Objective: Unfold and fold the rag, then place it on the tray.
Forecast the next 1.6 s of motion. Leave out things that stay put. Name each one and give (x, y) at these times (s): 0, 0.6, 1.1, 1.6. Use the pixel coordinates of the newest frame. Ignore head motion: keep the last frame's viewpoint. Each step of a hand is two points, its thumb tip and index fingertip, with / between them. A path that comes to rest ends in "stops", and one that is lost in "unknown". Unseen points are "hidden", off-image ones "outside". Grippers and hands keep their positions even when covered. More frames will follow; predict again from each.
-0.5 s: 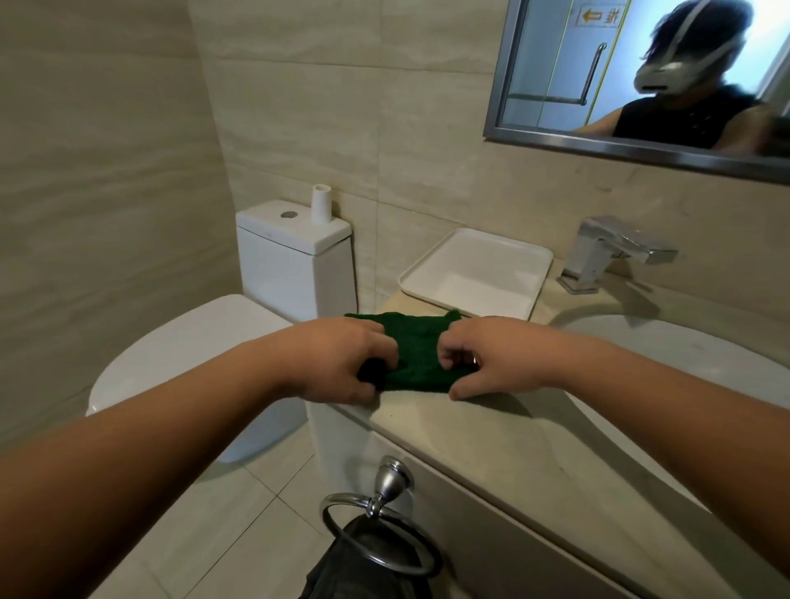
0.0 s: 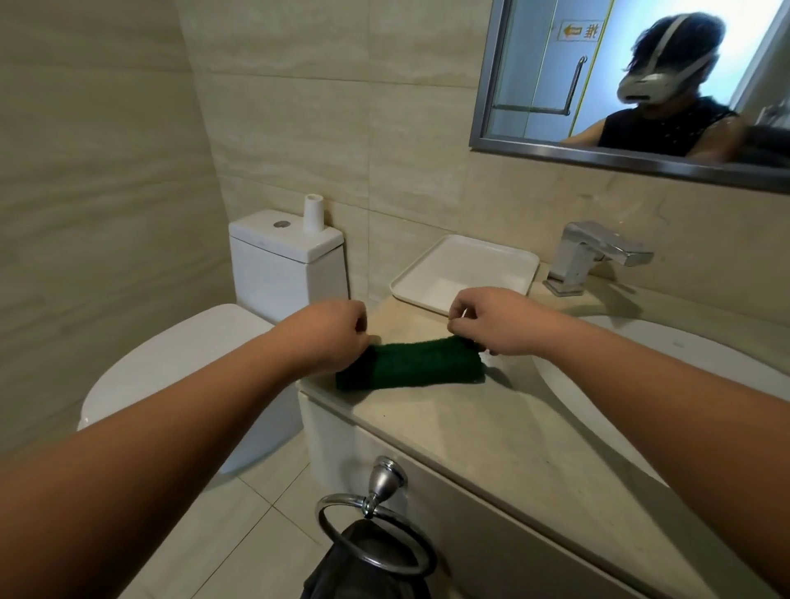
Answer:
dark green rag: (411, 364) (430, 366) (470, 307) (473, 302)
left hand: (371, 333)/(370, 330) (399, 358)/(398, 351) (445, 282)/(429, 283) (462, 288)/(463, 288)
right hand: (452, 324)/(452, 325) (469, 345)/(470, 343) (508, 299)/(510, 299) (488, 293)/(481, 288)

